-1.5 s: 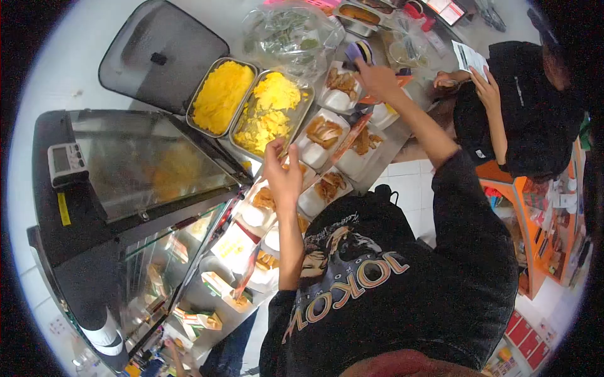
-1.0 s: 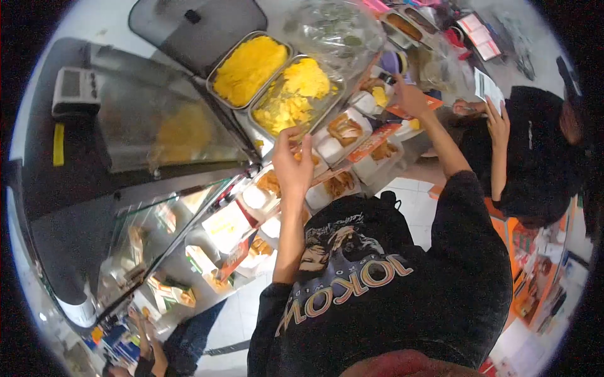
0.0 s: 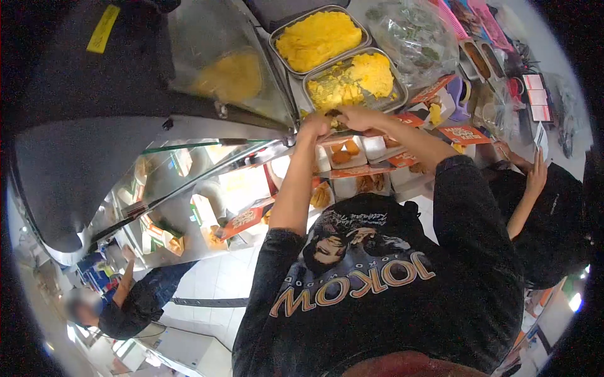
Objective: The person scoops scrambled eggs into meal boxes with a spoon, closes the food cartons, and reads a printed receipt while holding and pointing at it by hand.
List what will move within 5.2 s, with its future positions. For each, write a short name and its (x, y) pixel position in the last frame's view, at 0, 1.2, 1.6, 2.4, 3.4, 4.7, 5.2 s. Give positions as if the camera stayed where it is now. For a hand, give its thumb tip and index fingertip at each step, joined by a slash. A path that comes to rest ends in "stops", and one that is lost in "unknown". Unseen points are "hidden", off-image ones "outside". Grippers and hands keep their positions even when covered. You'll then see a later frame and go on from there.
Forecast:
black serving spoon: (335, 116) (342, 97) (336, 108) (342, 115) (393, 137) (335, 116) (336, 94)
left hand: (328, 123)/(323, 123) (329, 118)/(321, 118) (331, 116)/(325, 117) (327, 120)/(322, 117) (363, 131)/(363, 120) (361, 148)/(357, 144) (353, 148)/(350, 145)
right hand: (339, 119)/(339, 114) (346, 101)/(345, 94) (353, 114)/(337, 104) (348, 109)/(348, 117) (403, 148)/(397, 133) (342, 123)/(341, 108) (340, 98)/(337, 96)

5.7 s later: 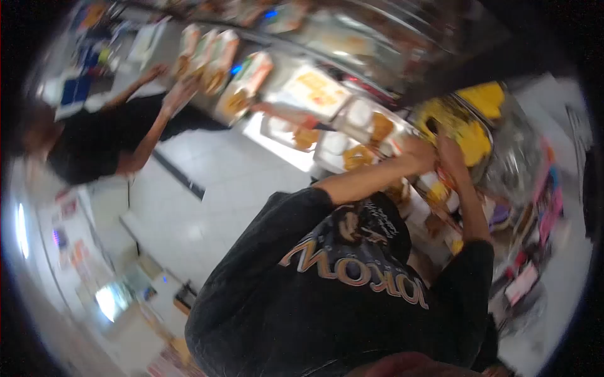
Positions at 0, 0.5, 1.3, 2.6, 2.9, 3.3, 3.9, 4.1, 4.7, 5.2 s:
black serving spoon: (433, 125) (432, 133) (463, 142) (494, 183) (491, 182) (492, 178) (495, 181) (494, 181) (490, 173) (493, 162)
small nugget carton with green and orange lid: (412, 163) (412, 163) (412, 163) (412, 163) (412, 163) (413, 171) (401, 162) (405, 163) (408, 173) (289, 164)
left hand: (423, 167)/(418, 161) (427, 161)/(422, 157) (423, 148)/(417, 142) (423, 159)/(429, 153) (421, 193)/(426, 175) (416, 184)/(426, 152) (412, 161)/(406, 158) (421, 156)/(414, 154) (431, 165)/(421, 166) (243, 184)/(275, 133)
right hand: (438, 140)/(440, 125) (440, 140)/(441, 128) (467, 138)/(466, 148) (498, 185)/(493, 192) (494, 183)/(490, 186) (494, 182)/(490, 188) (498, 182)/(492, 191) (498, 182)/(492, 189) (495, 173)/(491, 173) (500, 168)/(494, 164)

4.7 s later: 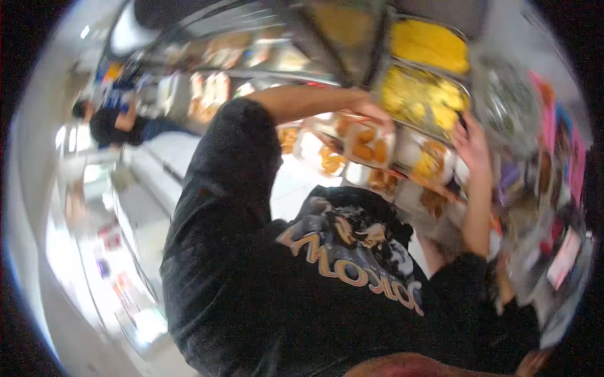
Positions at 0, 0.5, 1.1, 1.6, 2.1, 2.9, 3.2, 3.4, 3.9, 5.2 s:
black serving spoon: (460, 115) (457, 102) (463, 99) (467, 100) (475, 106) (432, 218) (432, 214) (432, 217) (464, 196) (390, 112)
small nugget carton with green and orange lid: (366, 143) (235, 145) (205, 139) (212, 133) (220, 132) (222, 137) (223, 135) (222, 136) (229, 137) (232, 136)
left hand: (389, 130)/(383, 136) (203, 161)/(225, 128) (196, 145)/(205, 138) (207, 139)/(215, 140) (212, 137)/(221, 136) (210, 140)/(222, 133) (211, 136)/(223, 131) stops
right hand: (465, 113)/(461, 114) (468, 105)/(460, 104) (472, 101)/(468, 106) (476, 106)/(472, 112) (480, 115)/(476, 117) (436, 234)/(423, 236) (425, 223)/(438, 224) (422, 225)/(437, 224) (448, 206)/(464, 205) (397, 106)/(394, 109)

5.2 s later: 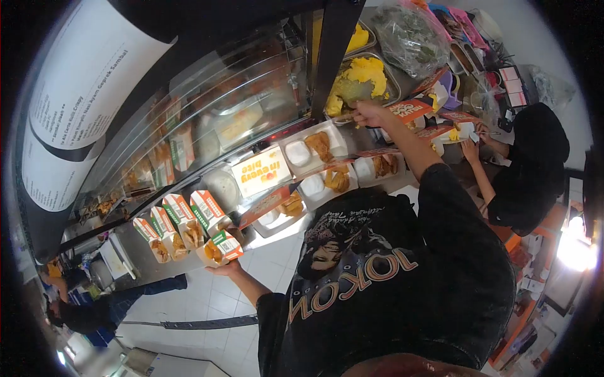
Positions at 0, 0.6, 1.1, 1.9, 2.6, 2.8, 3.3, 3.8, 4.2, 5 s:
black serving spoon: (347, 112) (398, 106) (402, 165) (417, 152) (354, 81) (357, 83) (365, 91) (349, 111) (343, 93) (356, 98)
right hand: (349, 103)/(349, 107) (411, 106)/(415, 118) (407, 177)/(411, 167) (421, 170)/(421, 158) (353, 90)/(355, 72) (335, 107)/(331, 93) (372, 103)/(373, 90) (353, 104)/(359, 108) (349, 109)/(348, 97) (365, 97)/(369, 102)

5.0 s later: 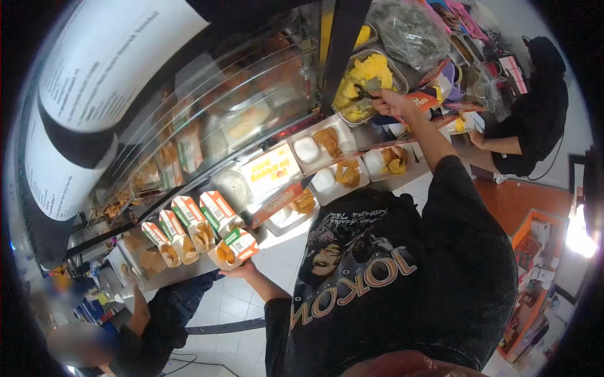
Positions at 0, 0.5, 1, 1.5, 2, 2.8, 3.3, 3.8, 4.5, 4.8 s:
black serving spoon: (362, 92) (363, 81) (327, 150) (326, 145) (391, 67) (364, 81) (347, 91) (394, 91) (347, 181) (344, 181)
right hand: (371, 91)/(375, 96) (379, 84)/(383, 91) (342, 151)/(337, 143) (334, 138)/(332, 140) (392, 66)/(394, 55) (346, 98)/(347, 83) (345, 87)/(341, 90) (405, 93)/(408, 103) (364, 189)/(357, 174) (362, 189)/(353, 176)

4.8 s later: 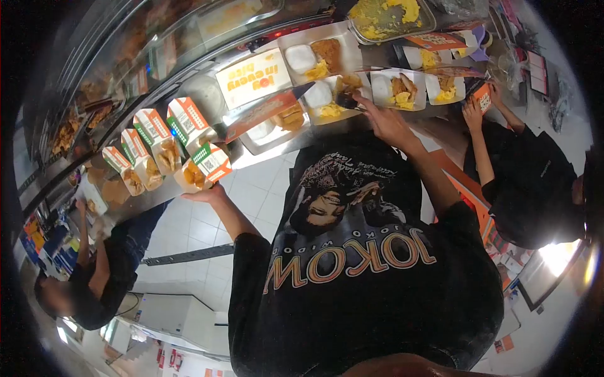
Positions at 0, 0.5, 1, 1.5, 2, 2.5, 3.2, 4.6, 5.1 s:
black serving spoon: (347, 99) (345, 103) (407, 44) outside (363, 18) (392, 30) (451, 76) (423, 105) (421, 106)
right hand: (367, 114)/(358, 96) (368, 112)/(352, 99) (425, 72)/(424, 51) (401, 8)/outside (387, 34)/(373, 17) (402, 31)/(394, 34) (470, 93)/(457, 87) (428, 120)/(430, 108) (425, 115)/(424, 104)

